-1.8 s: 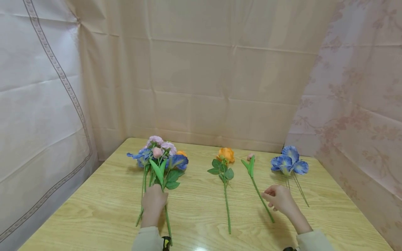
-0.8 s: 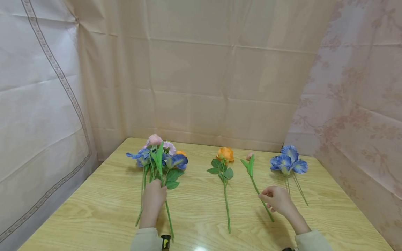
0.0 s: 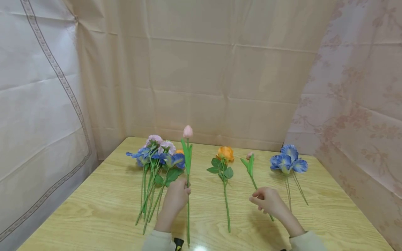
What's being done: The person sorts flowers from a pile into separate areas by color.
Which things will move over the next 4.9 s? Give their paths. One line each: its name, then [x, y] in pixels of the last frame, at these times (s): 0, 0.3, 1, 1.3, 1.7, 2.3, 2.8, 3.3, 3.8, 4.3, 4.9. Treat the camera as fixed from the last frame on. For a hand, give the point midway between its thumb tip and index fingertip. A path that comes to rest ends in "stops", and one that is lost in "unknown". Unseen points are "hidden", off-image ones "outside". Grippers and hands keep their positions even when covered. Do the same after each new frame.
pink tulip: [188, 172] [198, 172] [217, 181] [218, 181] [218, 180] [231, 174] [259, 169] [265, 179] [266, 183] stops
left hand: [191, 188] [201, 190] [219, 200] [221, 201] [222, 201] [224, 200] [223, 201] [223, 203] [222, 204] [219, 202] [187, 184]
right hand: [251, 198] [242, 203] [218, 211] [217, 211] [219, 211] [234, 200] [263, 193] [271, 199] [273, 202] [273, 202] [270, 201]

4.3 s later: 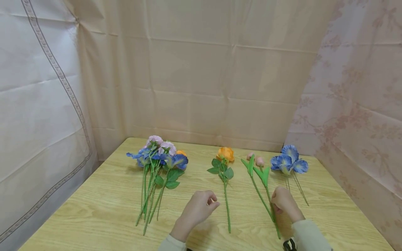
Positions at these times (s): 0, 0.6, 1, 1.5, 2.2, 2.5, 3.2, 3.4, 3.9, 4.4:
blue iris: [172, 167] [172, 167] [172, 167] [172, 167] [172, 166] [173, 164] [178, 163] [178, 159] [184, 156] [194, 156]
left hand: [219, 203] [187, 184] [165, 190] [161, 195] [163, 197] [164, 195] [169, 193] [170, 192] [179, 188] [191, 190]
right hand: [274, 202] [270, 201] [270, 202] [268, 202] [267, 203] [267, 204] [266, 205] [266, 205] [264, 206] [258, 206]

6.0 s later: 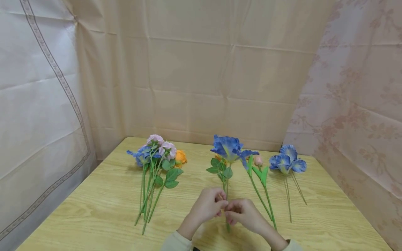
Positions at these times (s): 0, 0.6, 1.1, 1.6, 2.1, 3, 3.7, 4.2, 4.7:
blue iris: [231, 162] [235, 155] [263, 148] [286, 151] [291, 156] [287, 170] stops
left hand: [228, 203] [227, 202] [224, 202] [223, 204] [223, 205] [223, 206] [223, 206] [210, 195] [183, 184]
right hand: [225, 212] [234, 202] [261, 189] [285, 191] [292, 193] [290, 200] [288, 195] [284, 196] [277, 194]

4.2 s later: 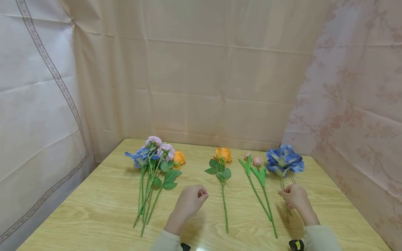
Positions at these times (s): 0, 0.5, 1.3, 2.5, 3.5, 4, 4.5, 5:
pink peony stem with bud: [152, 176] [152, 176] [152, 176] [151, 176] [148, 169] [151, 164] [160, 160] [172, 159]
left hand: [209, 196] [182, 186] [152, 189] [146, 193] [145, 188] [152, 181] [162, 178] [175, 180]
right hand: [282, 196] [275, 194] [271, 196] [270, 196] [268, 198] [264, 200] [258, 202] [249, 204]

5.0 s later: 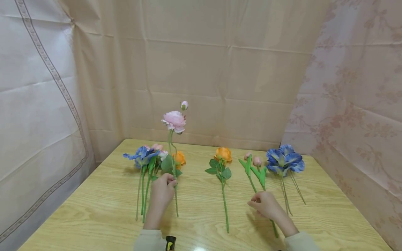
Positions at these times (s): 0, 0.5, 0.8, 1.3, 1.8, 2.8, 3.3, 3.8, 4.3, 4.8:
pink peony stem with bud: [173, 160] [186, 162] [191, 164] [201, 168] [206, 172] [205, 173] [202, 181] [201, 184] stops
left hand: [176, 180] [188, 186] [195, 188] [204, 192] [208, 194] [205, 195] [202, 195] [202, 197] stops
right hand: [250, 204] [243, 204] [236, 201] [218, 206] [209, 211] [206, 212] [205, 216] [206, 215] [205, 214] [203, 213]

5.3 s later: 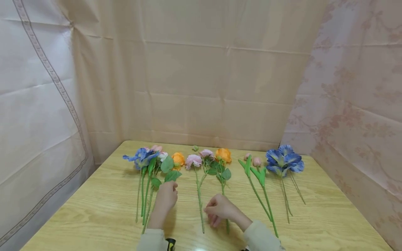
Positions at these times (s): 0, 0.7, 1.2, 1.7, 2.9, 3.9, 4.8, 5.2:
orange rose: [166, 178] [166, 178] [167, 180] [166, 174] [184, 162] [205, 167] [212, 170] [222, 175]
left hand: [177, 189] [161, 196] [161, 200] [160, 200] [184, 190] [203, 196] [206, 197] [206, 198]
right hand: [206, 212] [207, 211] [206, 212] [206, 212] [204, 204] [200, 207] [210, 208] [218, 207]

